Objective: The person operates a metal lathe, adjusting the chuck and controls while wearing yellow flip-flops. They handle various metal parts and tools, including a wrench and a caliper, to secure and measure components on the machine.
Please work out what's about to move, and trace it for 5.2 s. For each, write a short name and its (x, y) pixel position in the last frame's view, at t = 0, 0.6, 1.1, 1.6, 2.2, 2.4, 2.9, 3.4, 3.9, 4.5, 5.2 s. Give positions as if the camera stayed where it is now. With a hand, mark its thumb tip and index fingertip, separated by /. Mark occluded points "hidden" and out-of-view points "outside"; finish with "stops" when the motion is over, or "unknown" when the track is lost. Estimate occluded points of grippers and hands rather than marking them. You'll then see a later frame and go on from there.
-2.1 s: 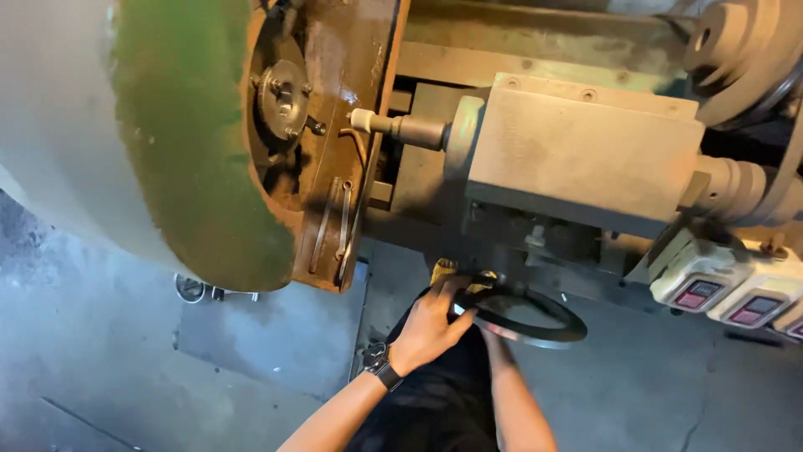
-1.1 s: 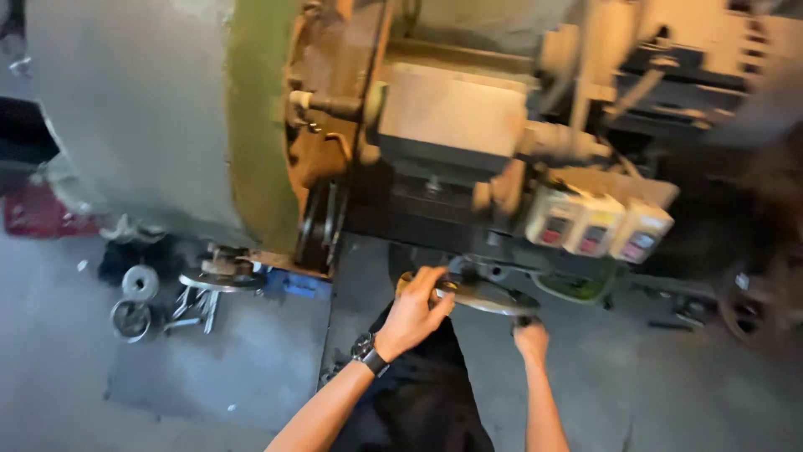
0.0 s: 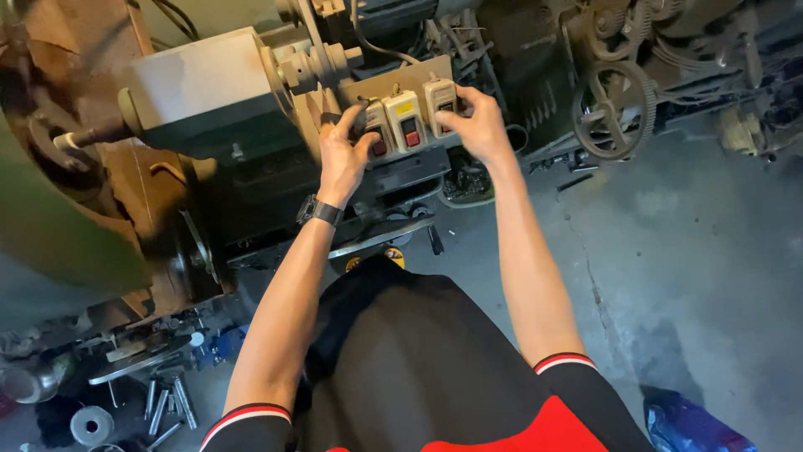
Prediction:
grinding spindle carriage: (207, 88) (207, 88) (207, 88) (207, 88) (245, 94) (240, 95) (233, 96) (234, 93) (228, 97) (216, 96) (222, 101)
left hand: (376, 137)/(360, 106) (375, 153)/(354, 117) (320, 162)/(300, 122) (322, 145)/(295, 99) (315, 148)/(294, 102) (319, 148)/(294, 102) (319, 156)/(284, 106) (333, 154)/(292, 102) (330, 157)/(288, 103) (324, 155)/(284, 105) (324, 160)/(281, 107)
right hand: (436, 118)/(447, 88) (464, 118)/(470, 102) (450, 229)/(461, 222) (442, 231)/(449, 227) (433, 237)/(449, 228) (435, 245)/(446, 237) (348, 274)/(352, 281) (438, 240)/(440, 245) (385, 260)/(390, 265) (406, 253)/(410, 258) (374, 262)/(376, 269)

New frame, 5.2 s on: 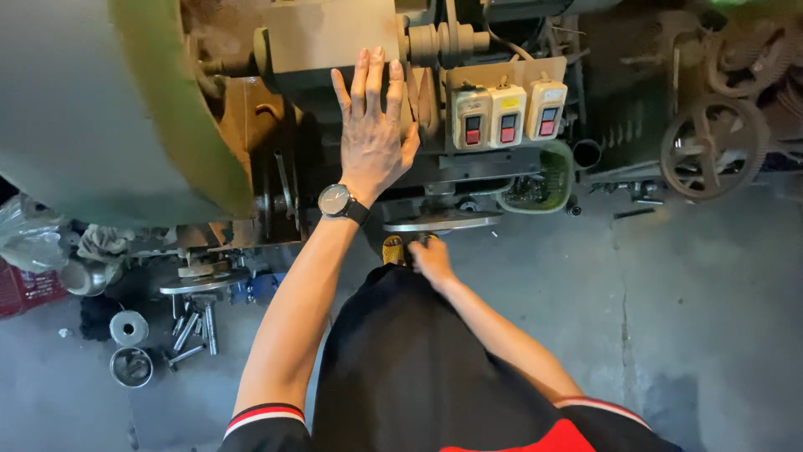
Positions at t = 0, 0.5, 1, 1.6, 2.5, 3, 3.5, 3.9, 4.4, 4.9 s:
grinding spindle carriage: (334, 40) (340, 39) (351, 44) (351, 41) (353, 38) (358, 40) (358, 33) stops
left hand: (413, 128)/(395, 60) (417, 127)/(403, 63) (425, 129)/(415, 68) (423, 128)/(415, 70) (432, 133)/(418, 68) (434, 138)/(421, 69) (319, 255)/(308, 234) (197, 275)/(176, 289) (204, 272)/(195, 287) (328, 264)/(316, 245)
right hand: (415, 243)/(415, 251) (433, 246)/(434, 251) (486, 238)/(491, 241) (401, 249)/(403, 254) (424, 246)/(426, 254) (428, 249)/(431, 256) (485, 241)/(500, 241) (318, 286)/(317, 268) (314, 297)/(314, 281) (501, 251)/(515, 252)

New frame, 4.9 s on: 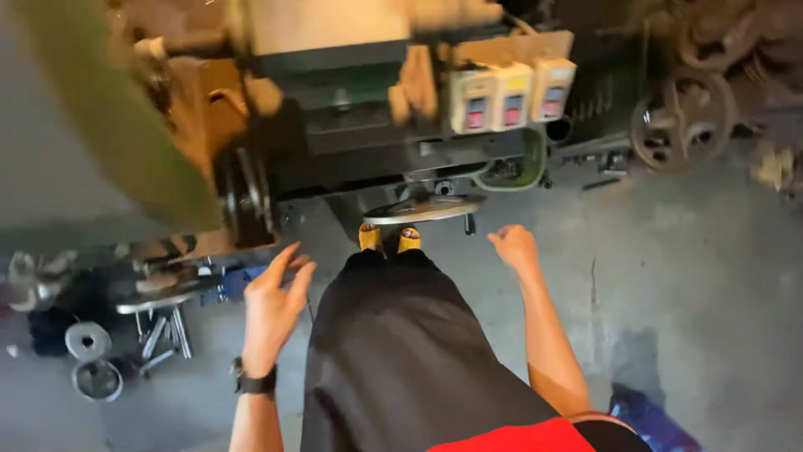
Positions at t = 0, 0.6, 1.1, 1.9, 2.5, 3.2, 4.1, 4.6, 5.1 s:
large metal handwheel: (423, 210) (439, 218) (434, 220) (429, 221) (438, 224) (439, 225) (435, 221) (462, 224) (462, 224)
grinding spindle carriage: (329, 25) (329, 25) (309, 29) (324, 32) (313, 37) (341, 46) (333, 37) (394, 39) (394, 39)
left hand: (305, 267)/(291, 248) (412, 121)/(399, 50) (401, 124)/(377, 61) (403, 120)/(381, 55) (396, 125)/(374, 60) (412, 129)/(395, 63) (398, 114)/(376, 53) (441, 121)/(424, 58) (499, 193)/(518, 159)
right hand: (480, 237)/(493, 236) (477, 226)/(484, 232) (369, 246)/(374, 255) (466, 229)/(475, 237) (373, 249)/(380, 253) (467, 237)/(476, 244) (469, 237)/(468, 242) (498, 220)/(502, 216) (545, 191)/(550, 178)

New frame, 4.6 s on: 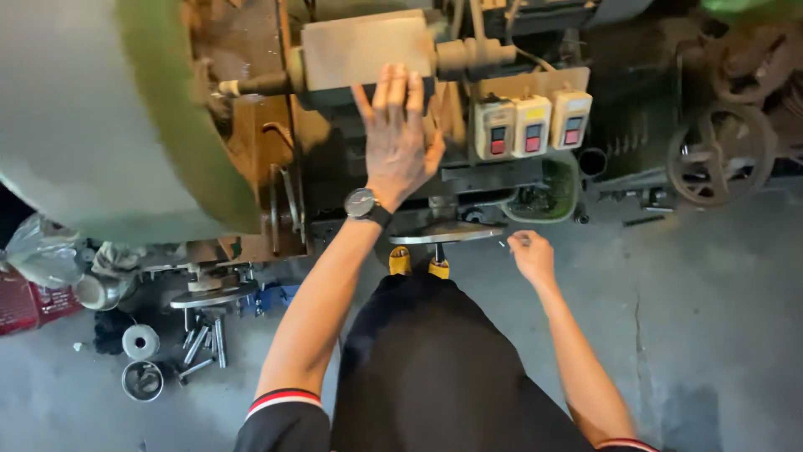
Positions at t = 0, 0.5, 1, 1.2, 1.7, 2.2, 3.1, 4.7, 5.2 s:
large metal handwheel: (445, 234) (445, 234) (445, 234) (445, 234) (445, 234) (440, 252) (434, 255) (416, 224) (416, 224)
green curved chuck guard: (113, 126) (113, 126) (113, 126) (113, 126) (113, 126) (113, 126) (113, 126) outside outside
grinding spindle carriage: (366, 53) (366, 53) (366, 53) (366, 53) (366, 53) (327, 106) (346, 96) (370, 43) (370, 43)
left hand: (437, 130)/(413, 72) (494, 197)/(505, 161) (481, 180)/(496, 139) (481, 181)/(493, 138) (449, 169)/(449, 123) (394, 141)/(382, 89) (425, 138)/(418, 76) outside unknown
right hand: (512, 237)/(517, 234) (543, 197)/(547, 184) (521, 191)/(540, 143) (521, 190)/(538, 139) (526, 230)/(535, 221) (397, 261)/(397, 251) (403, 251)/(409, 240) (199, 295)/(199, 284) (183, 287)/(181, 277)

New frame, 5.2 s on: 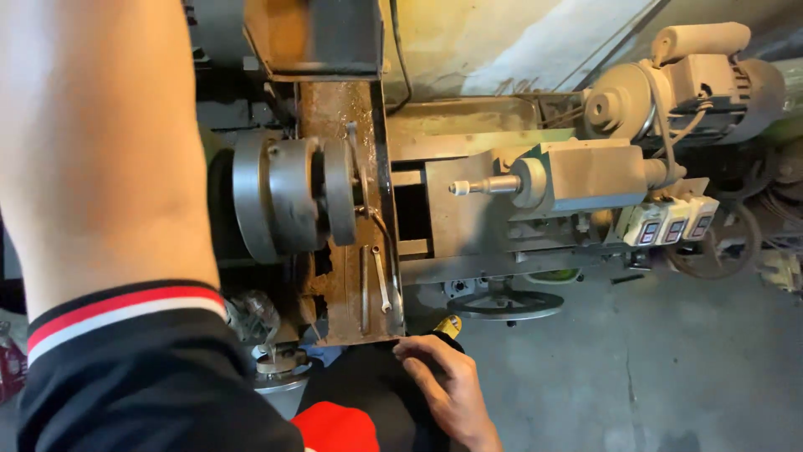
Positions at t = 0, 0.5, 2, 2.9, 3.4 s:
green curved chuck guard: (300, 85) (305, 66) hidden hidden hidden
small metal ring part: hidden hidden outside outside (263, 435)
right hand: (408, 362)/(403, 350) (363, 375)/(354, 366) outside outside (267, 427)/(271, 421)

